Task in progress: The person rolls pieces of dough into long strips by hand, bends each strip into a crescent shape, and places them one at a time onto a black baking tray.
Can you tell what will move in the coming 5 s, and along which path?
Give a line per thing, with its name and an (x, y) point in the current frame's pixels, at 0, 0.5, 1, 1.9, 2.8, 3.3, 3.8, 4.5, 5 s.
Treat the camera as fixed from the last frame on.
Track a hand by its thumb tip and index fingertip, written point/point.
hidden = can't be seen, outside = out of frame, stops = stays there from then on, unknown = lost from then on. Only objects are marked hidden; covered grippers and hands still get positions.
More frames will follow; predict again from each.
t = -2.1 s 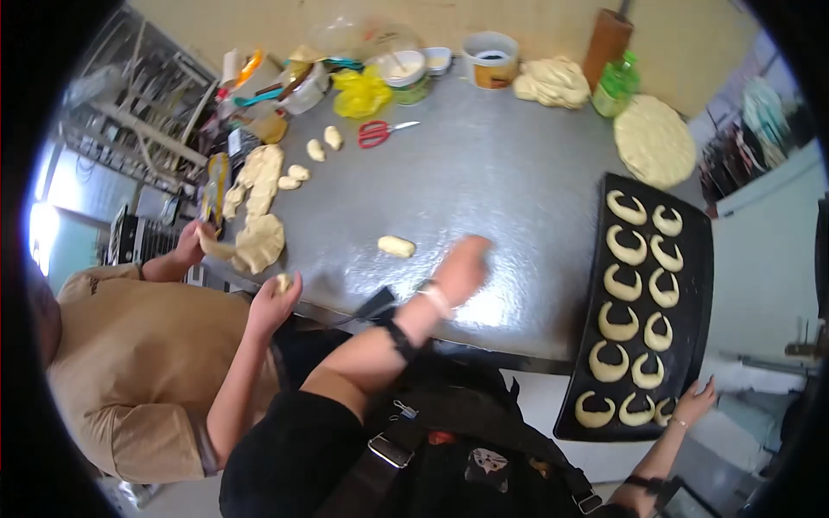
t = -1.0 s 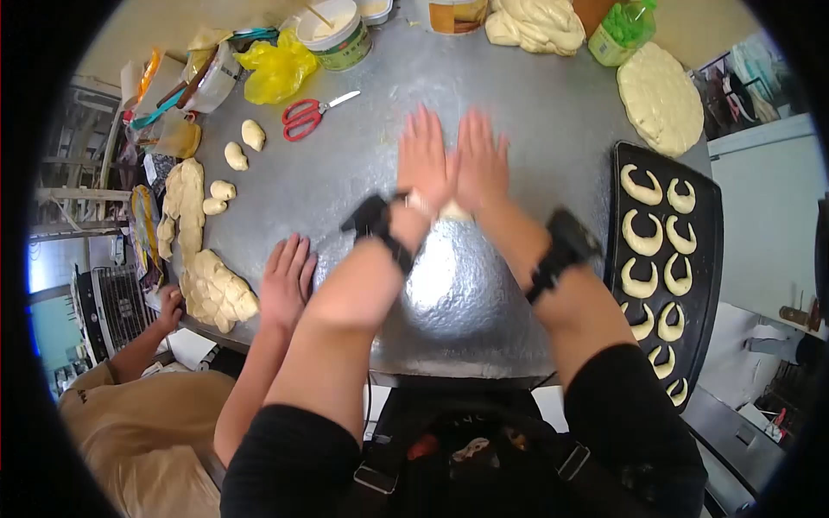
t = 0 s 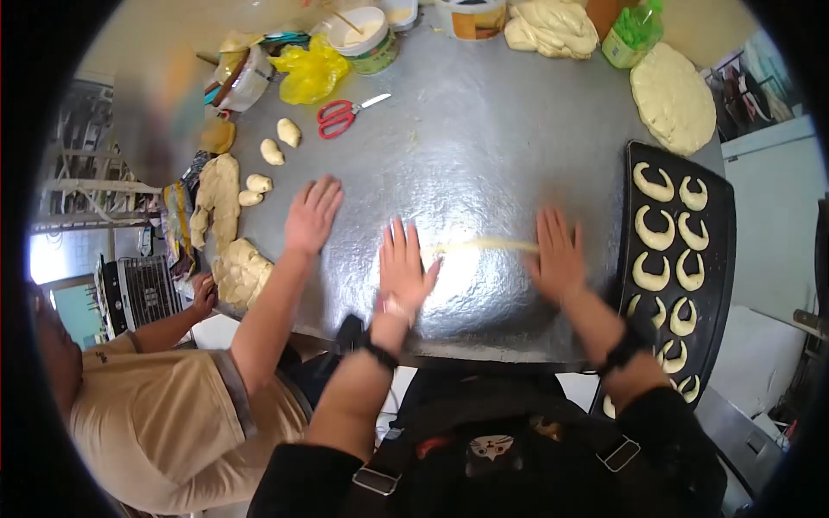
dough piece: (483, 243) (502, 297) (501, 358) (682, 390) (691, 366) (699, 360) stops
dough piece: (289, 132) (289, 132) (289, 132) (289, 132) (289, 132) (289, 132) (291, 112) (470, 281) (468, 221)
left hand: (440, 258)/(412, 223) (496, 315)/(506, 271) (477, 346)/(495, 351) (692, 383)/(690, 379) (704, 377)/(704, 372) (343, 152)/(322, 156) (292, 111)/(267, 115) (443, 303)/(451, 276) (458, 216)/(434, 188)
right hand: (522, 255)/(543, 211) (515, 299)/(503, 300) (520, 362)/(520, 349) (702, 391)/(705, 383) (699, 361)/(705, 340) (657, 384)/(669, 368) (583, 387)/(588, 368) (482, 298)/(467, 274) (458, 171)/(477, 137)

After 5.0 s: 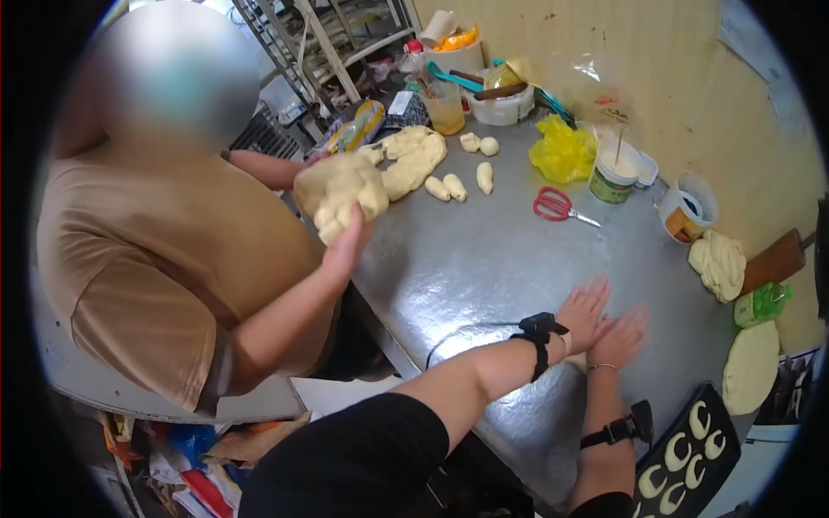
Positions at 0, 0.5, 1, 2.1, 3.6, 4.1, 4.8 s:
dough piece: (579, 359) (573, 366) (579, 366) outside outside stops
dough piece: (437, 189) (437, 189) (437, 189) (437, 189) (437, 189) (434, 189) (531, 401)
left hand: (586, 351)/(587, 319) (585, 351)/(587, 308) (546, 351)/(560, 310) outside (470, 222)/(431, 216) (442, 189)/(425, 183) (521, 407)/(538, 389)
right hand: (605, 321)/(634, 309) (601, 342)/(636, 328) (605, 384)/(641, 365) outside outside (579, 495)/(587, 488) (537, 425)/(555, 405)

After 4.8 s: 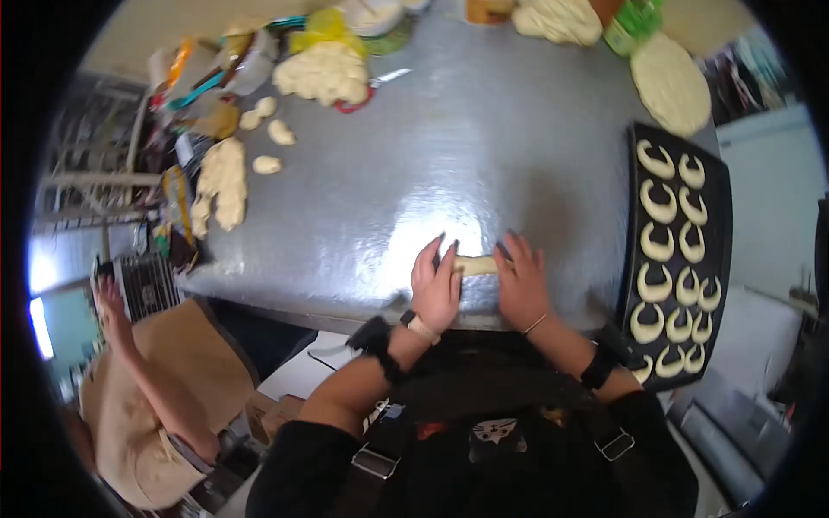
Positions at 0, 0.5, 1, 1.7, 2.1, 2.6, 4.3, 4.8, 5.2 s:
dough piece: (475, 265) (491, 245) (494, 265) (506, 258) (687, 329) (723, 282) (715, 256) stops
dough piece: (267, 164) (267, 164) (267, 164) (267, 164) (267, 164) (267, 164) (263, 158) (441, 267) (455, 272)
left hand: (466, 282)/(464, 256) (483, 267)/(467, 224) (427, 271)/(410, 231) (489, 277)/(502, 230) (674, 339)/(669, 341) (725, 267)/(720, 256) (271, 154)/(260, 155) (433, 281)/(427, 249) (439, 293)/(432, 260)
right hand: (495, 283)/(494, 255) (498, 264)/(514, 220) (539, 270)/(564, 225) (517, 293)/(537, 271) (698, 322)/(696, 306) (736, 276)/(736, 271) (617, 366)/(624, 351) (463, 295)/(466, 259) (480, 283)/(480, 258)

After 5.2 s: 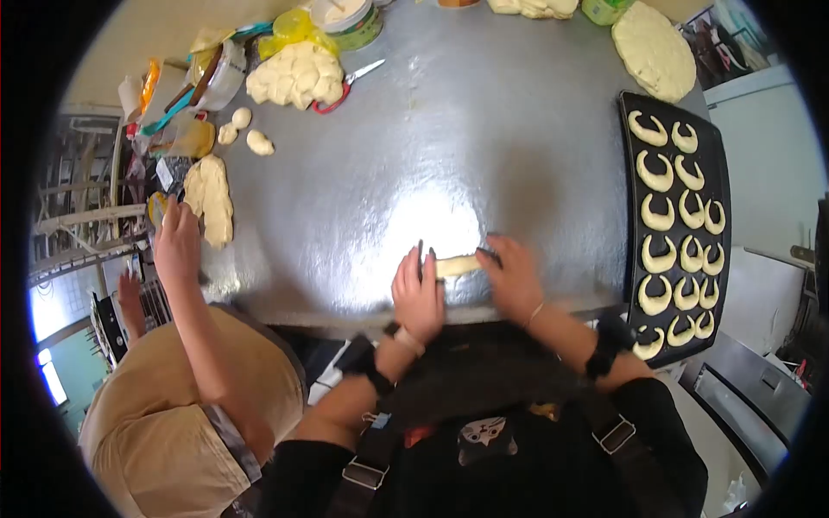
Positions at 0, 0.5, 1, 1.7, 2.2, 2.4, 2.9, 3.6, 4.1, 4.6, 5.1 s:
dough piece: (456, 265) (449, 250) (450, 266) (456, 258) (619, 290) (683, 283) (718, 205) (714, 192) (714, 182) stops
dough piece: (259, 142) (259, 142) (259, 142) (259, 142) (259, 142) (259, 142) (259, 142) (259, 142) (259, 142) (266, 127) (428, 242)
left hand: (442, 289)/(432, 256) (440, 258)/(415, 222) (410, 267)/(378, 233) (443, 283)/(440, 238) (601, 320)/(600, 297) (685, 262)/(682, 256) (716, 192)/(716, 179) (720, 184)/(715, 169) (477, 160)/(451, 154) (272, 129)/(258, 130) (418, 252)/(421, 216)
right hand: (484, 275)/(481, 249) (467, 257)/(472, 213) (493, 271)/(513, 224) (491, 300)/(507, 260) (640, 290)/(635, 267) (712, 289)/(707, 272) (732, 200)/(733, 193) (722, 183)/(723, 171) (738, 202)/(736, 191) (628, 318)/(640, 298) (455, 262)/(442, 234)

